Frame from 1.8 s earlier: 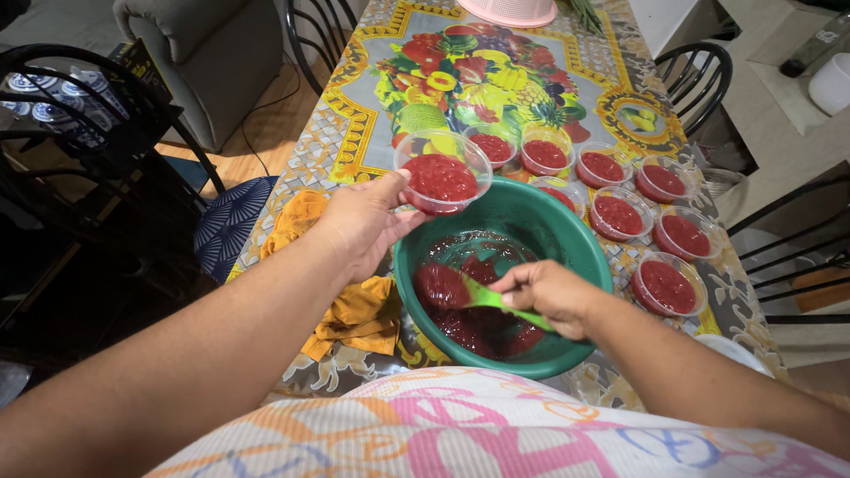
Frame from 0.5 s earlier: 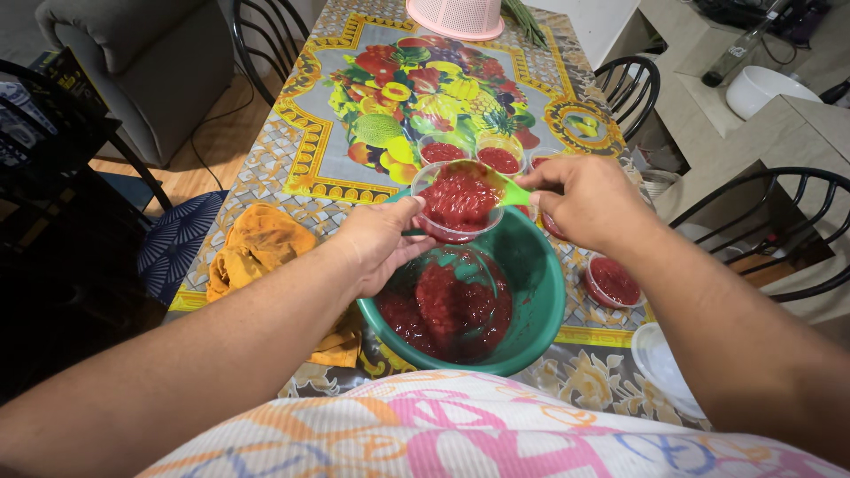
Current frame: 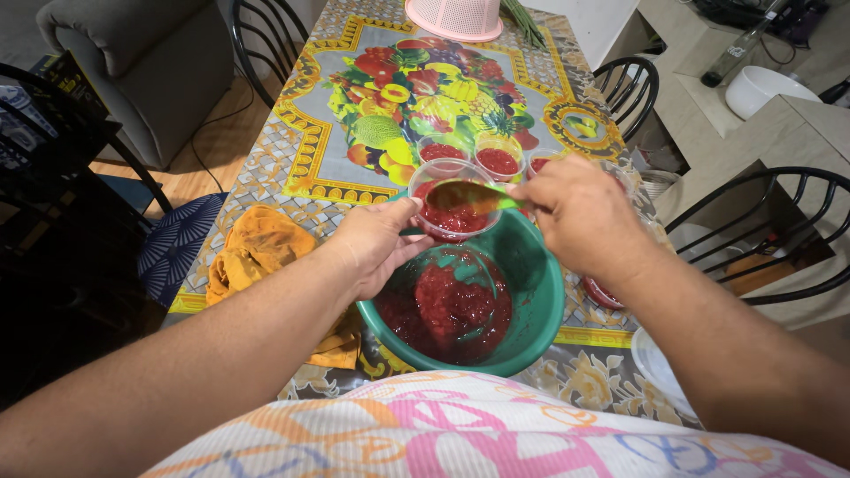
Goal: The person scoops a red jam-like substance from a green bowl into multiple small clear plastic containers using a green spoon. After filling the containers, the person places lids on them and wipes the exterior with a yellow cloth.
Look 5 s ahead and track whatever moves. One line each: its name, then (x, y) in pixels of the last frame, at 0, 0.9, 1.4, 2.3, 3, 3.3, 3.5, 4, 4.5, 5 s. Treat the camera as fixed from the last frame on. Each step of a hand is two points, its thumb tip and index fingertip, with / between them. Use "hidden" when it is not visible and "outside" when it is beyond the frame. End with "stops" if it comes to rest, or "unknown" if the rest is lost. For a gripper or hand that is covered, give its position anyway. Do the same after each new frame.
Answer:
green plastic spoon: (489, 198) (490, 260) (448, 323) (535, 221) (519, 141) (491, 191) (498, 158) (509, 140) (541, 191) (522, 251)
small clear plastic container of red jam: (453, 200) (415, 196) (408, 190) (413, 192) (451, 193) (455, 188) (455, 187) (453, 188) (447, 191) (420, 200)
left hand: (418, 202)/(420, 212) (377, 199)/(382, 207) (369, 193)/(378, 201) (377, 191)/(382, 200) (410, 192)/(414, 201) (413, 189)/(415, 201) (413, 188)/(419, 198) (411, 186)/(412, 201) (406, 190)/(406, 203) (381, 199)/(385, 210)
right hand: (530, 207)/(512, 192) (508, 266)/(503, 251) (467, 330)/(464, 324) (572, 224)/(557, 215) (566, 158)/(558, 137) (541, 196)/(523, 185) (547, 166)/(534, 155) (557, 165)/(550, 150) (563, 215)/(560, 197) (549, 283)/(545, 253)

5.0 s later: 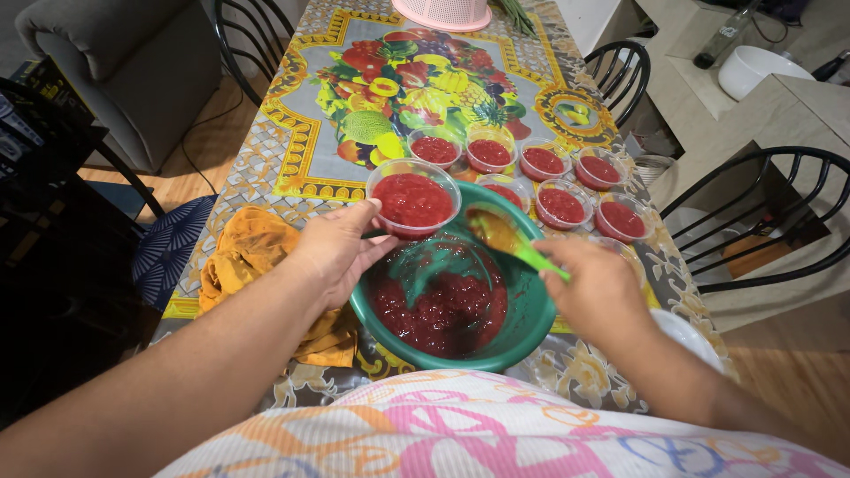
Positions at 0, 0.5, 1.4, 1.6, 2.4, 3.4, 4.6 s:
green plastic spoon: (515, 244) (516, 317) (517, 291) (523, 282) (523, 299) (535, 317) (535, 317)
small clear plastic container of red jam: (413, 199) (420, 200) (427, 201) (429, 201) (448, 199) (540, 234) (642, 255)
left hand: (374, 200)/(379, 211) (381, 201)/(386, 209) (388, 200)/(391, 213) (388, 203)/(394, 212) (407, 202)/(408, 212) (482, 231)/(480, 240) (363, 263)/(355, 256)
right hand: (544, 274)/(538, 245) (555, 322)/(532, 314) (558, 300)/(539, 286) (548, 304)/(545, 284) (538, 321)/(543, 298) (566, 240)/(557, 241) (641, 288)/(639, 287)

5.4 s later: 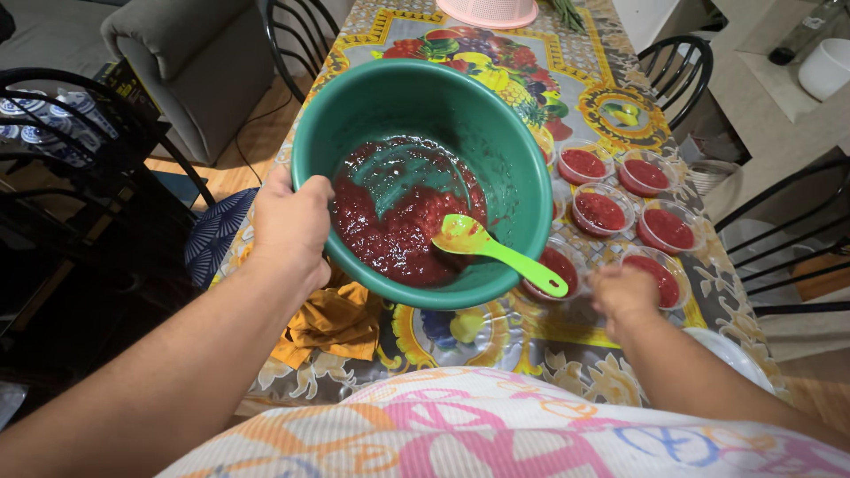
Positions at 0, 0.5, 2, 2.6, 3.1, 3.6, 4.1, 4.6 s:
green plastic bowl: (421, 183) (427, 184) (491, 177) (469, 157) (470, 158) (477, 160) (481, 155) (496, 137)
green plastic spoon: (494, 250) (485, 244) (482, 138) (524, 126) (522, 100) (528, 114) (522, 114) (463, 168)
left hand: (330, 189)/(320, 173) (340, 187)/(331, 172) (394, 176)/(393, 156) (376, 162)/(370, 144) (373, 168)/(370, 143) (379, 168)/(375, 145) (385, 161)/(379, 144) (394, 109)/(393, 115)
right hand: (587, 277)/(595, 272) (493, 264)/(520, 232) (512, 172)/(498, 152) (556, 152)/(536, 146) (547, 132)/(540, 111) (561, 150)/(552, 129) (553, 152)/(547, 126) (506, 198)/(485, 178)

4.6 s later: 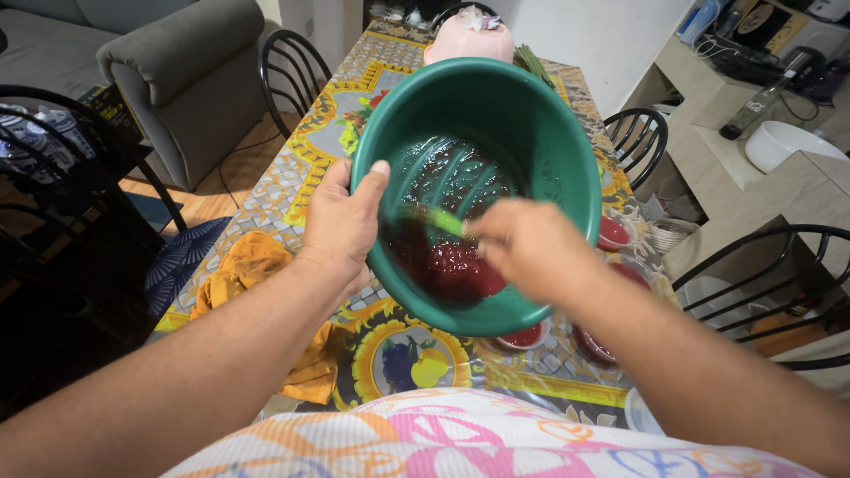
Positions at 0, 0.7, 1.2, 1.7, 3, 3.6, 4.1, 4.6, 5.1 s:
green plastic spoon: (445, 222) (494, 154) (466, 247) (465, 240) (546, 179) (537, 204) (529, 249) (489, 280) (496, 256)
left hand: (384, 167)/(384, 171) (371, 148)/(389, 170) (370, 155)/(388, 171) (375, 155)/(390, 179) (385, 159)/(398, 180) (386, 162)/(393, 188) (372, 161)/(386, 184) (385, 163)/(390, 191) (381, 156)/(390, 184)
right hand: (482, 251)/(464, 232) (528, 195)/(517, 170) (504, 277)/(489, 259) (505, 274)/(490, 256) (569, 219)/(565, 201) (560, 231)/(556, 213) (561, 251)/(553, 242) (514, 289)/(509, 278) (532, 271)/(522, 264)

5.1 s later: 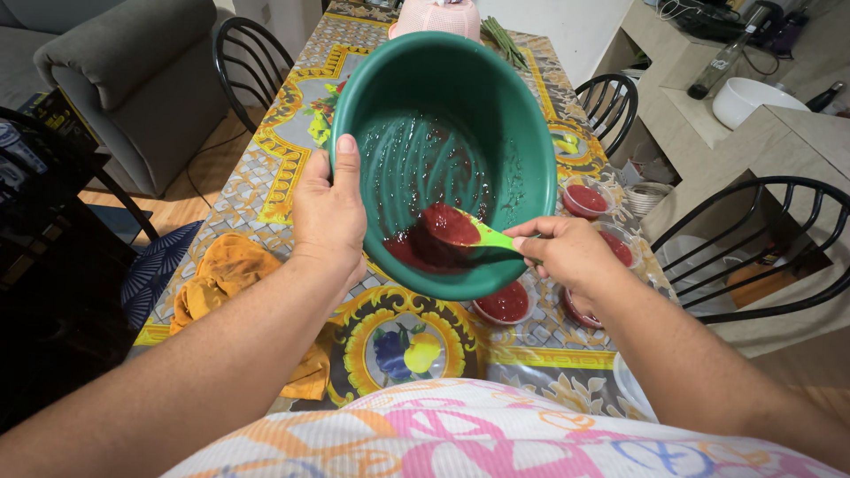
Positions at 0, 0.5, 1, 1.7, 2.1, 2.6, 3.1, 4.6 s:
green plastic bowl: (444, 165) (418, 157) (393, 152) (423, 123) (428, 116) (404, 118) (390, 130) (394, 135)
green plastic spoon: (478, 234) (473, 219) (451, 192) (475, 146) (522, 121) (531, 161) (523, 164) (512, 164)
left hand: (345, 139)/(358, 168) (320, 137)/(340, 158) (298, 149)/(318, 171) (339, 114)/(353, 125) (357, 101)/(371, 124) (327, 107)/(340, 135) (312, 124)/(326, 155) (316, 134)/(331, 162)
right hand: (515, 247)/(505, 239) (505, 227)/(496, 220) (481, 195)/(472, 190) (507, 154)/(497, 148) (551, 133)/(543, 127) (551, 170)/(548, 165) (545, 171)/(543, 166) (533, 172)/(530, 167)

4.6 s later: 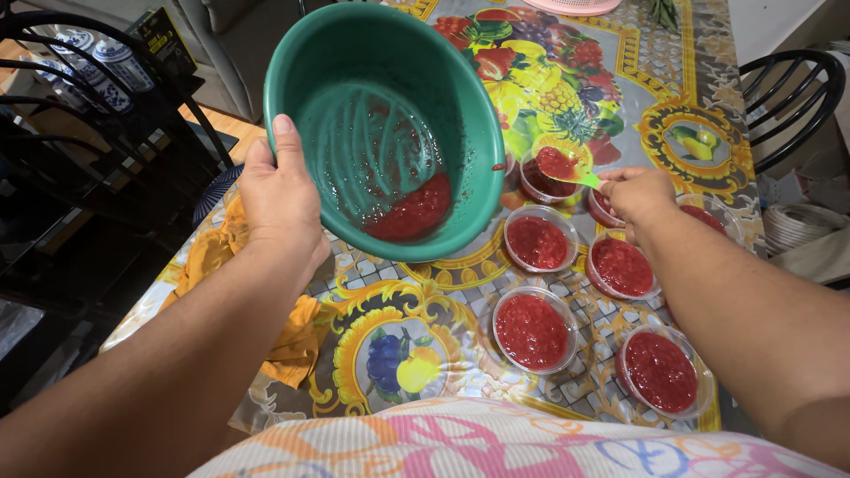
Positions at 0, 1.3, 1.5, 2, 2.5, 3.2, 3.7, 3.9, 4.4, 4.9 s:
green plastic bowl: (385, 130) (378, 135) (375, 135) (364, 134) (353, 142) (350, 143) (362, 144) (371, 142) (373, 135) (364, 142)
green plastic spoon: (575, 173) (583, 175) (588, 172) (588, 160) (549, 139) (516, 145) (538, 121) (514, 116) (474, 179) (450, 205)
left hand: (278, 122)/(298, 156) (269, 128)/(291, 159) (266, 128)/(287, 161) (254, 130)/(278, 133) (244, 138)/(271, 149) (245, 138)/(272, 153) (258, 133)/(280, 163) (266, 130)/(292, 150) (257, 117)/(285, 145) (258, 120)/(285, 132)
right hand: (599, 188)/(599, 181) (608, 186)/(608, 181) (613, 188)/(613, 181) (619, 181)/(616, 177) (580, 154)/(580, 143) (544, 152)/(540, 140) (566, 135)/(559, 131) (554, 124)/(547, 117) (509, 184)/(504, 165) (479, 204)/(475, 193)

